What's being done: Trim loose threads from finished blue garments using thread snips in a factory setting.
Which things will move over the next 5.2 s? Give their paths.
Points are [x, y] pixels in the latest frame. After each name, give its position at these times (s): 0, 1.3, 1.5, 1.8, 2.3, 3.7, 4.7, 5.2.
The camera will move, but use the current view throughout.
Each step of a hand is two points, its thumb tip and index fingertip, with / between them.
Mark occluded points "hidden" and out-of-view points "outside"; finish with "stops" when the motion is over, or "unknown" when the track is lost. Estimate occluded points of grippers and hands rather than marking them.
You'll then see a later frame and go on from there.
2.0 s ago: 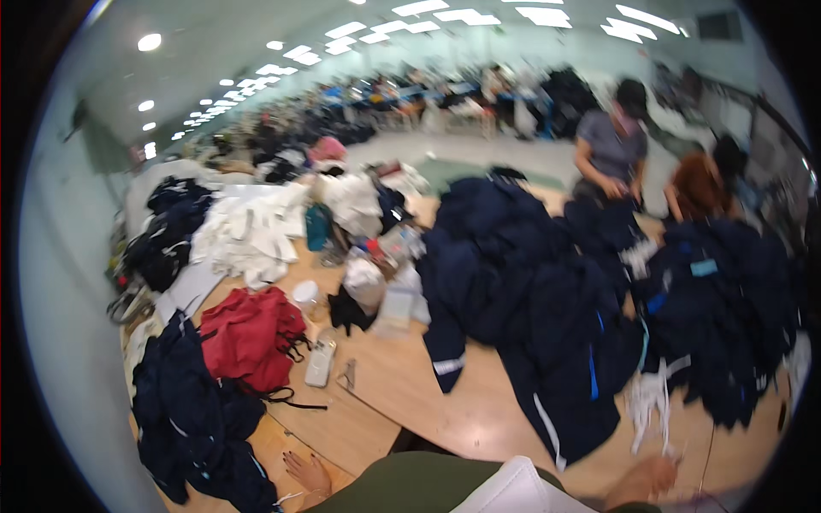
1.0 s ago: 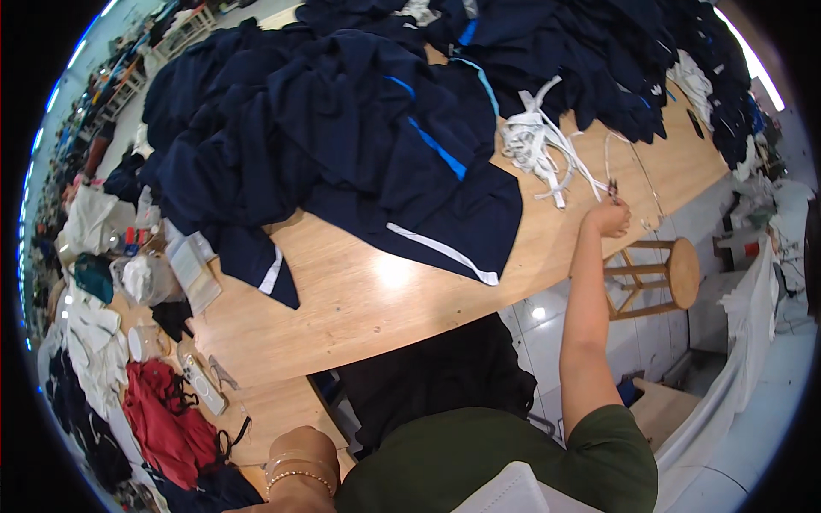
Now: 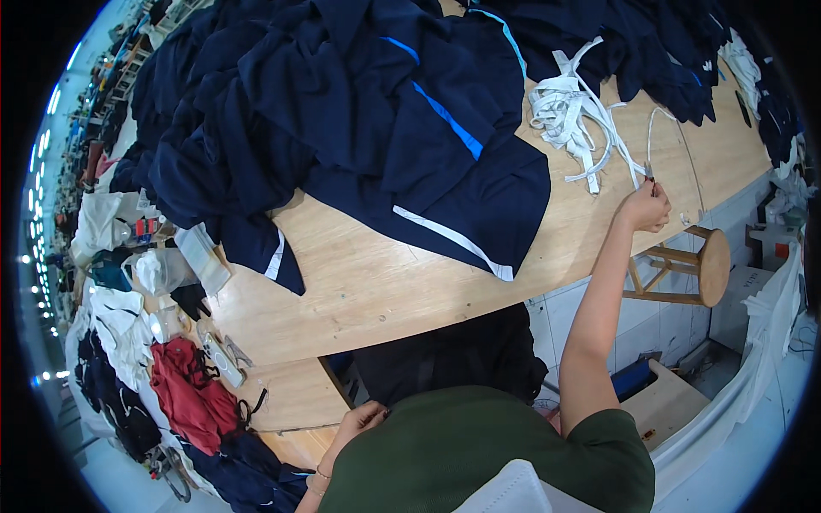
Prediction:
red-handled thread snips: [650, 180] [652, 174] [653, 174] [651, 173] [652, 168] [645, 175] [632, 185] [632, 185]
left hand: [383, 413]/[387, 418] [433, 395]/[420, 384] [424, 375]/[414, 378] [425, 363]/[415, 363] [406, 343]/[403, 340] [342, 295]/[325, 266] [352, 315]/[329, 282] [357, 311]/[333, 282]
right hand: [649, 181]/[655, 185] [643, 171]/[654, 181] [645, 171]/[653, 178] [645, 173]/[653, 178] [645, 165]/[655, 173] [634, 171]/[643, 175] [552, 273]/[545, 270] [560, 287]/[553, 283]

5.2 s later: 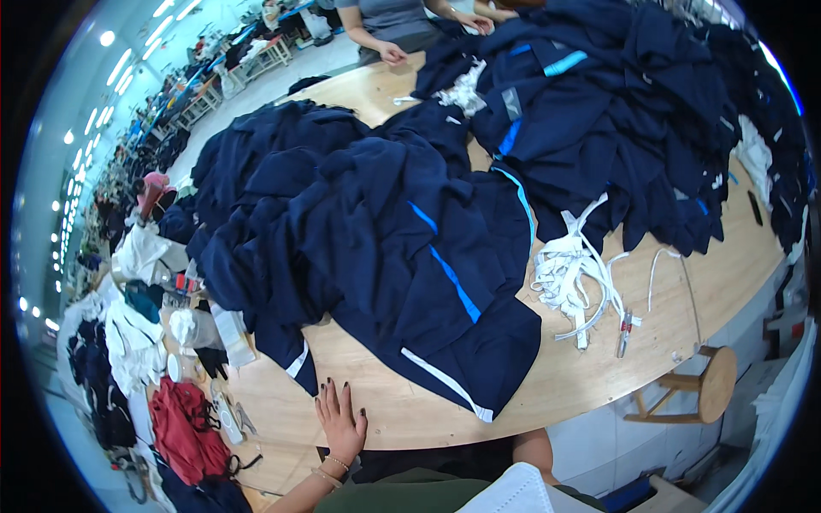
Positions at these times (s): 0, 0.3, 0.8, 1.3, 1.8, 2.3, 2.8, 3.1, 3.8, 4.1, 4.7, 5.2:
navy shorts with bright blue stripes: [398, 237] [398, 237] [398, 237] [393, 222] [279, 394] [279, 394] [279, 394] [279, 394] [358, 323] [301, 353] [316, 354] [378, 411]
left hand: [361, 413]/[345, 386] [370, 403]/[353, 378] [360, 399]/[346, 377] [335, 187]/[331, 171] [237, 508]/outside outside unknown
right hand: [557, 415]/[551, 411] [549, 360]/[543, 358] [551, 379]/[544, 379] [576, 403]/[569, 401] outside unknown

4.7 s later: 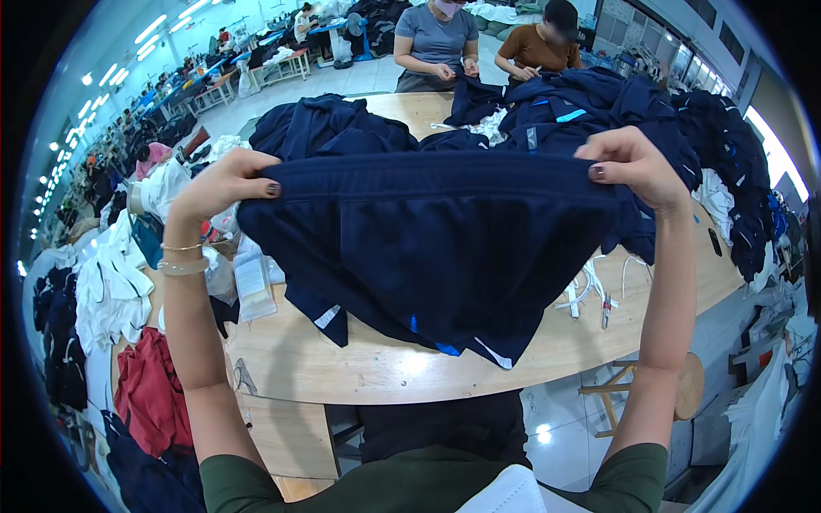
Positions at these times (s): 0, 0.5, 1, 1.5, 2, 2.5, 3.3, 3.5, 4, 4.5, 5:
red-handled thread snips: [605, 313] [605, 313] [605, 313] [615, 308] [582, 290] [480, 305] [493, 301] [563, 288] [504, 258] [600, 259] [562, 260]
navy shorts with bright blue stripes: [430, 244] [465, 303] [444, 322] [453, 310] [455, 314] [448, 319] [451, 315] [461, 289] [479, 202] [417, 236] [427, 331]
left hand: [283, 196]/[289, 192] [473, 309]/[484, 295] [440, 351]/[447, 338] [456, 317]/[460, 311] [435, 301]/[449, 299] [435, 302]/[447, 300] [442, 304]/[455, 301] [448, 250]/[470, 255] [571, 92]/[482, 89] [304, 194]/[320, 159] [329, 315]/[335, 322]
right hand: [590, 176]/[587, 178] [469, 227]/[482, 242] [541, 288]/[544, 279] [610, 312]/[620, 316] [584, 293]/[583, 280] [477, 317]/[483, 295] [492, 306]/[498, 290] [554, 285]/[543, 296] [520, 253]/[491, 215] [586, 269]/[591, 258] [549, 267]/[552, 271]

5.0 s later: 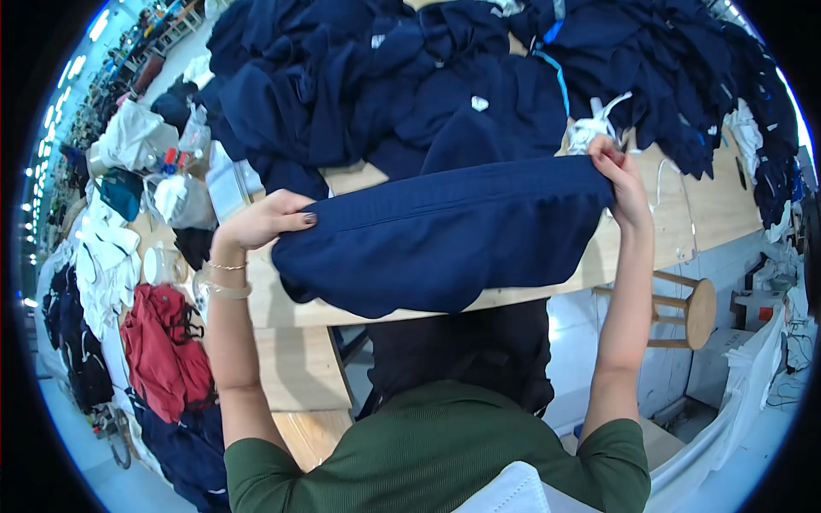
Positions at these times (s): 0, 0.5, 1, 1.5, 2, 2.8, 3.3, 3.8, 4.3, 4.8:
red-handled thread snips: [608, 149] [570, 134] [549, 142] [542, 186] [538, 185] [545, 199] [569, 191] [585, 178] [542, 206] [528, 246]
navy shorts with bright blue stripes: [443, 231] [466, 236] [471, 219] [476, 216] [474, 222] [467, 218] [472, 217] [470, 216] [445, 234] [441, 242]
left hand: [316, 222]/[325, 229] [473, 221]/[474, 196] [480, 198]/[484, 184] [496, 195]/[498, 178] [497, 199]/[499, 181] [499, 218]/[505, 198] [505, 219]/[507, 200] [504, 229]/[508, 214] [401, 211]/[426, 188] [372, 245]/[400, 214]
right hand: [591, 155]/[594, 161] [537, 145]/[539, 147] [546, 153]/[544, 142] [531, 201]/[545, 186] [526, 199]/[542, 186] [529, 201]/[531, 181] [546, 192]/[546, 173] [555, 173]/[551, 178] [535, 209]/[528, 194] [534, 242]/[517, 222]

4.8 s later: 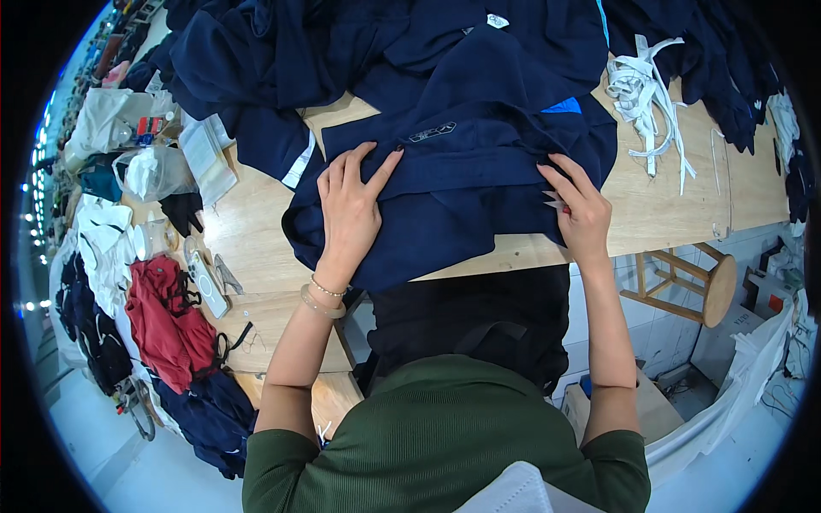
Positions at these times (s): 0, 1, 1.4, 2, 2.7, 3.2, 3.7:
red-handled thread snips: [558, 201] [651, 144] hidden hidden [632, 144] [575, 181] [518, 206]
navy shorts with bright blue stripes: [449, 186] [449, 175] [459, 171] [446, 173] [462, 168] stops
left hand: [365, 189]/[396, 152] [286, 170]/[289, 157] [267, 168]/[274, 162] [263, 173]/[272, 167] [332, 128]/[327, 117] [484, 155]/[484, 149] [468, 154]/[470, 153]
right hand: [563, 192]/[545, 167] [631, 121]/[623, 119] [641, 133]/[626, 125] [647, 140]/[636, 133] [622, 135]/[614, 126] [570, 192]/[565, 181] [523, 183]/[502, 200]

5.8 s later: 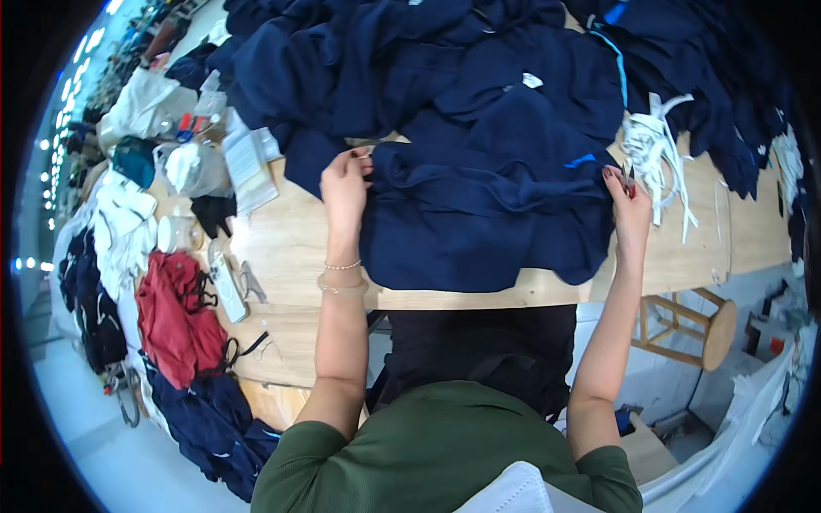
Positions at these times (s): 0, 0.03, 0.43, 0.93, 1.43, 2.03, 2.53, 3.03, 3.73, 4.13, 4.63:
red-handled thread snips: [627, 182] [625, 183] [636, 228] [634, 216] [611, 205] [638, 180] [488, 274] hidden hidden [616, 181] [621, 179]
navy shorts with bright blue stripes: [485, 205] [485, 207] [478, 216] [476, 220] [479, 220] [484, 216] [478, 222] [566, 160] [440, 164] [450, 221] [452, 224]
left hand: [351, 157]/[365, 154] [358, 155]/[372, 154] [351, 200]/[353, 206] [353, 196]/[358, 196] [372, 209]/[369, 193] [435, 247]/[436, 235] [340, 256]/[331, 244] [421, 248]/[409, 215] [166, 229]/[166, 207] [278, 189]/[277, 188] [277, 200]/[272, 199]
right hand: [608, 175]/[607, 170] [603, 175]/[604, 170] [617, 216]/[618, 203] [613, 205]/[605, 197] [595, 220]/[588, 194] [624, 181]/[637, 181] [484, 277]/[459, 260] unknown

